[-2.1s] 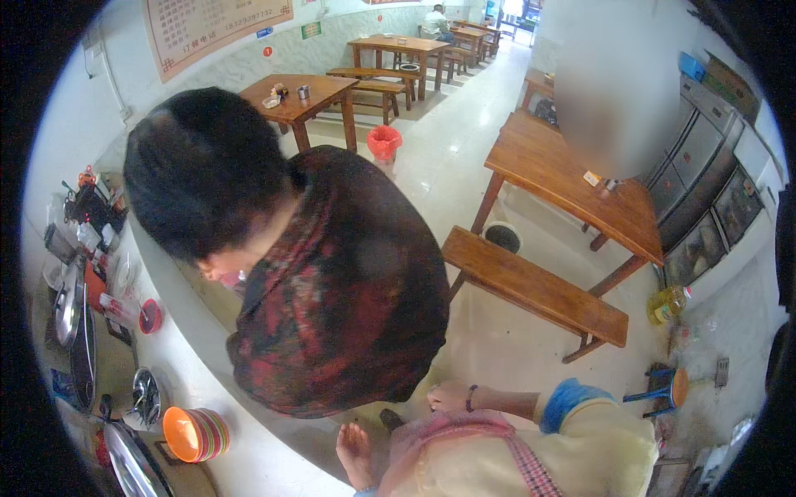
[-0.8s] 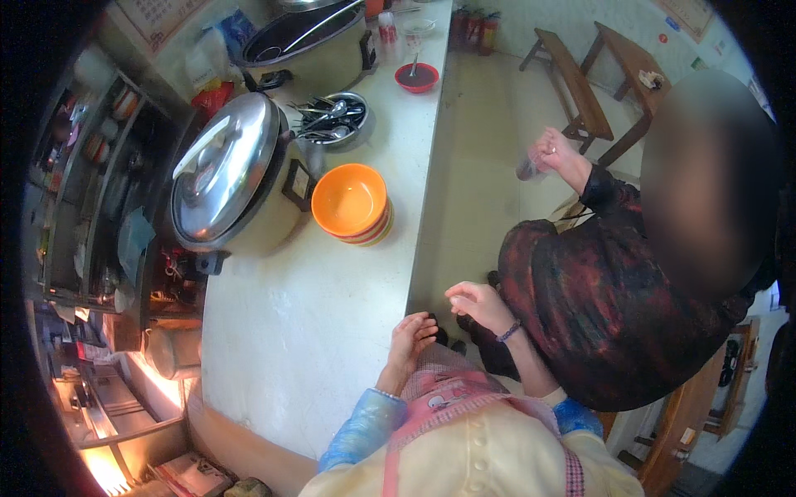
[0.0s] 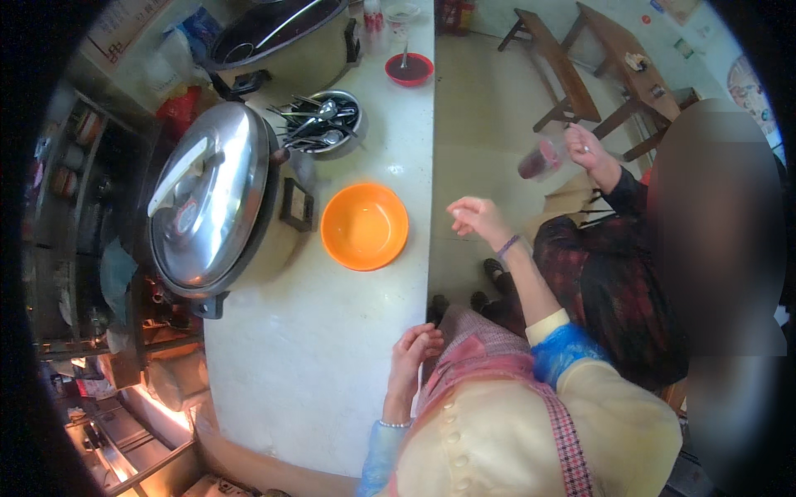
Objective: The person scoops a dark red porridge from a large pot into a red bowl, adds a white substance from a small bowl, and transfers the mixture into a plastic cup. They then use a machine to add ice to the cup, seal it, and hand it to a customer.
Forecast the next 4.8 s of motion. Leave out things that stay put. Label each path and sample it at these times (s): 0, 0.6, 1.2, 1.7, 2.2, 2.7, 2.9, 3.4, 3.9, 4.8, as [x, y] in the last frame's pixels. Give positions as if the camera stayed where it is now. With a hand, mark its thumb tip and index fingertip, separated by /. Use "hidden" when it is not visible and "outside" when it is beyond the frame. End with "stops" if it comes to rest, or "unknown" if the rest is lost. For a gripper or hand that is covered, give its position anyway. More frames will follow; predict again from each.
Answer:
clear plastic cup with red print: [398, 27] [398, 27] [399, 22] [396, 22] [396, 22] [394, 6] [395, 4] [398, 4] [407, 17] [413, 16]
left hand: [424, 335]/[431, 326] [360, 231]/[366, 217] [405, 78]/[408, 80] [397, 81]/[396, 85] [405, 85]/[403, 91] [406, 84]/[405, 88] [406, 89]/[405, 94] [406, 82]/[406, 87] [395, 90]/[391, 98] [405, 102]/[393, 112]
right hand: [455, 211]/[448, 211] [444, 79]/[440, 79] [408, 34]/[408, 29] [413, 29]/[414, 33] [407, 38]/[406, 28] [407, 9]/[409, 15] [411, 8]/[407, 13] [413, 14]/[410, 18] [413, 38]/[412, 35] [402, 69]/[406, 77]

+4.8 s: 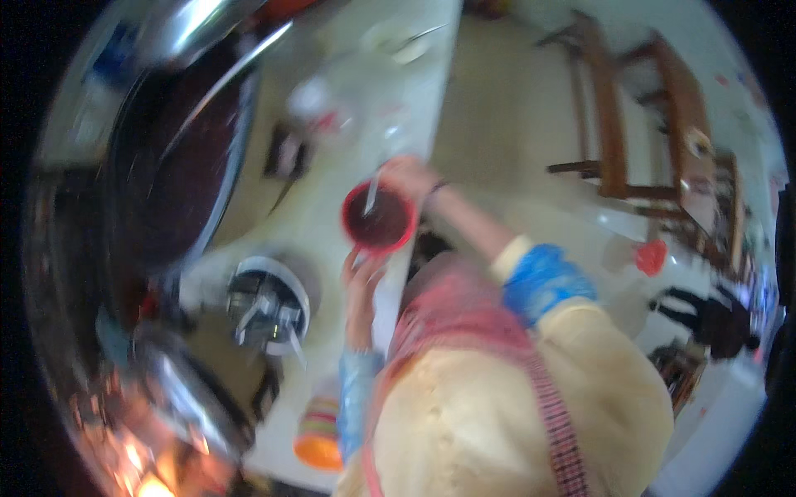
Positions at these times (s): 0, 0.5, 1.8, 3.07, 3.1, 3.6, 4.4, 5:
long metal spoon: [374, 190] [336, 197] [365, 223] [372, 220] [372, 220] [372, 231] [376, 217] [393, 215]
left hand: [371, 261]/[358, 248] [351, 265]/[355, 251] [350, 270]/[347, 253] unknown
right hand: [374, 178]/[380, 187] [334, 186]/[342, 191] [359, 227]/[356, 223] [364, 235]/[366, 234] [363, 237]/[365, 235] [376, 240]/[377, 238] [367, 231]/[367, 227] [414, 221]/[405, 211]

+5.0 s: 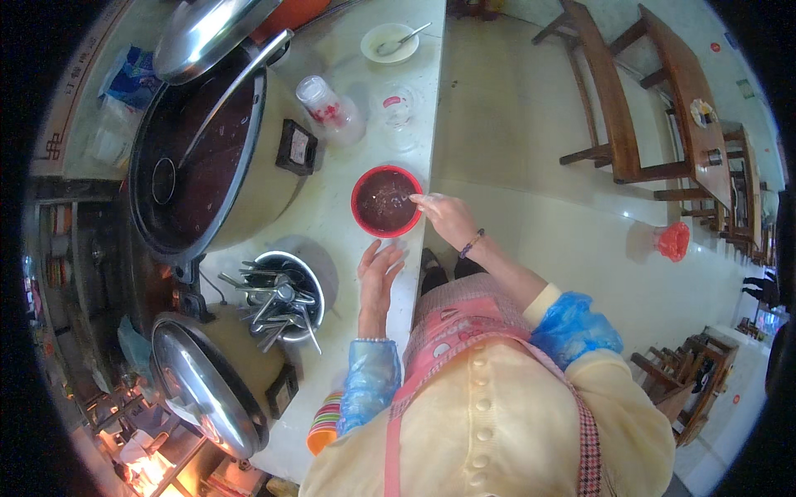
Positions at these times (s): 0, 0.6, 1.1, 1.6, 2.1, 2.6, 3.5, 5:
red plastic bowl: [387, 201] [387, 201] [387, 201] [387, 201] [387, 201] [381, 206] [380, 200] [369, 173]
long metal spoon: [398, 198] [377, 204] [379, 220] [377, 201] [381, 209] [403, 192] [389, 179] [403, 167]
left hand: [386, 252]/[381, 242] [367, 256]/[368, 244] [372, 254]/[370, 242] [368, 255]/[365, 243] [371, 254]/[372, 242] [399, 240]/[385, 228] [402, 235]/[382, 223] [363, 202]/[359, 192]
right hand: [421, 207]/[412, 198] [386, 220]/[380, 213] [394, 236]/[388, 230] [390, 211]/[389, 207] [385, 226]/[384, 227] [422, 192]/[416, 185] [403, 173]/[398, 171] [438, 173]/[425, 165]

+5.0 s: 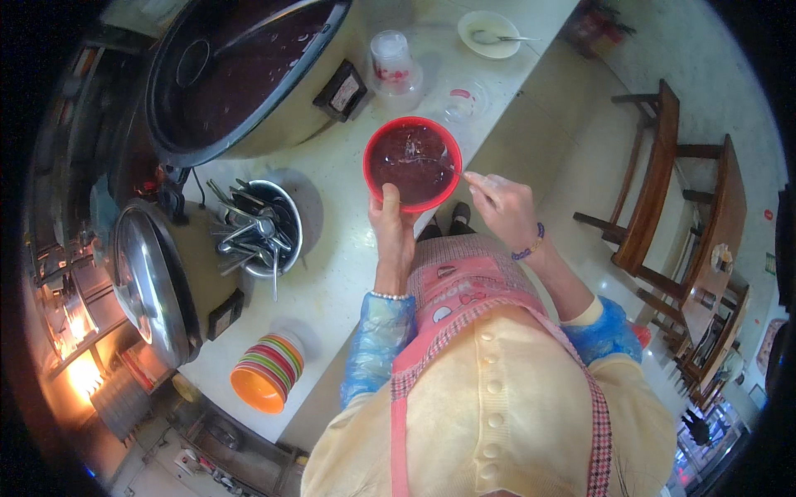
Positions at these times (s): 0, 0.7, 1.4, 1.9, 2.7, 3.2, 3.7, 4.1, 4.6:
red plastic bowl: [413, 164] [433, 152] [434, 143] [425, 143] [413, 157] [416, 153] [420, 142] [419, 137] [422, 133]
long metal spoon: [445, 168] [434, 186] [426, 178] [418, 195] [404, 212] [404, 207] [406, 194] [407, 188] [410, 185]
clear plastic cup with red print: [463, 101] [463, 101] [463, 101] [463, 101] [463, 101] [461, 135] [459, 130] stops
left hand: [389, 180]/[389, 166] [413, 170]/[405, 154] [423, 171]/[407, 151] [421, 173]/[399, 152] [408, 188]/[388, 169] [407, 185]/[389, 168] [410, 172]/[384, 147] [411, 165]/[382, 143] [416, 161]/[383, 137]
right hand: [475, 192]/[467, 178] [456, 224]/[444, 201] [445, 217]/[430, 194] [464, 209]/[452, 187] [478, 106]/[477, 108] [475, 129]/[475, 130] stops

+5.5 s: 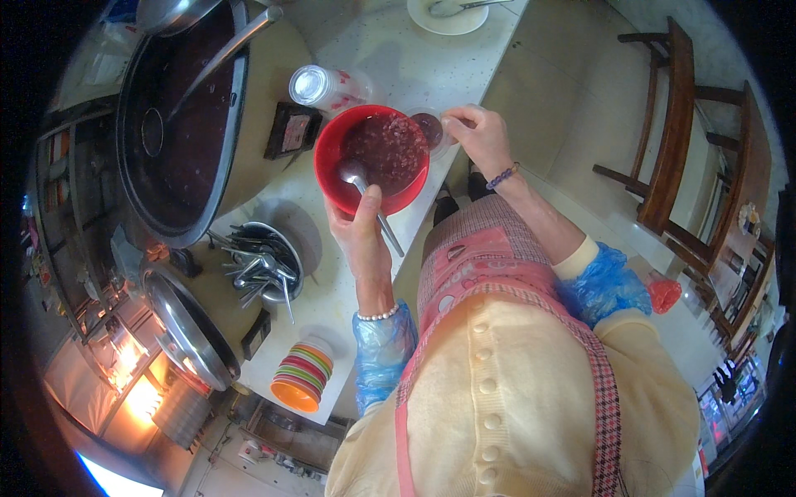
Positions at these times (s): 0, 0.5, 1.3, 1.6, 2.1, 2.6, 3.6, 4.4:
long metal spoon: [377, 211] [375, 210] [395, 189] [416, 174] [434, 164] [414, 179] [418, 167] [440, 155]
right hand: [445, 120]/[444, 118] [451, 123]/[449, 119] [434, 219]/[421, 204] [471, 199]/[458, 183] [493, 188]/[480, 172] [476, 195]/[460, 184] [477, 192]/[466, 174] [497, 185]/[487, 167]

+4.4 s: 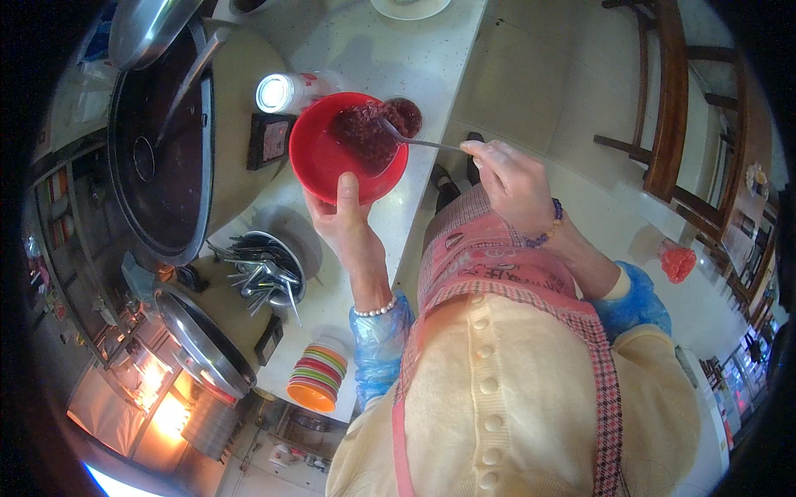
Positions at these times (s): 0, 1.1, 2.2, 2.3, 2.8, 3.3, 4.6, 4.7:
red plastic bowl: [348, 149] [345, 154] [343, 161] [340, 161] [336, 161] [337, 198] [338, 212] [338, 212]
long metal spoon: [420, 142] [421, 144] [427, 118] [440, 125] [462, 116] [385, 187] stops
left hand: [350, 172]/[315, 160] [333, 178]/[314, 161] [327, 193]/[318, 172] [324, 195]/[314, 171] [318, 198]/[313, 173] [319, 235]/[319, 210] [330, 253]/[321, 247] [333, 253]/[323, 246]
right hand: [480, 165]/[467, 147] [485, 168]/[472, 152] [477, 149]/[464, 140] [490, 157]/[476, 147] [503, 155]/[489, 141] [445, 190]/[431, 182] unknown

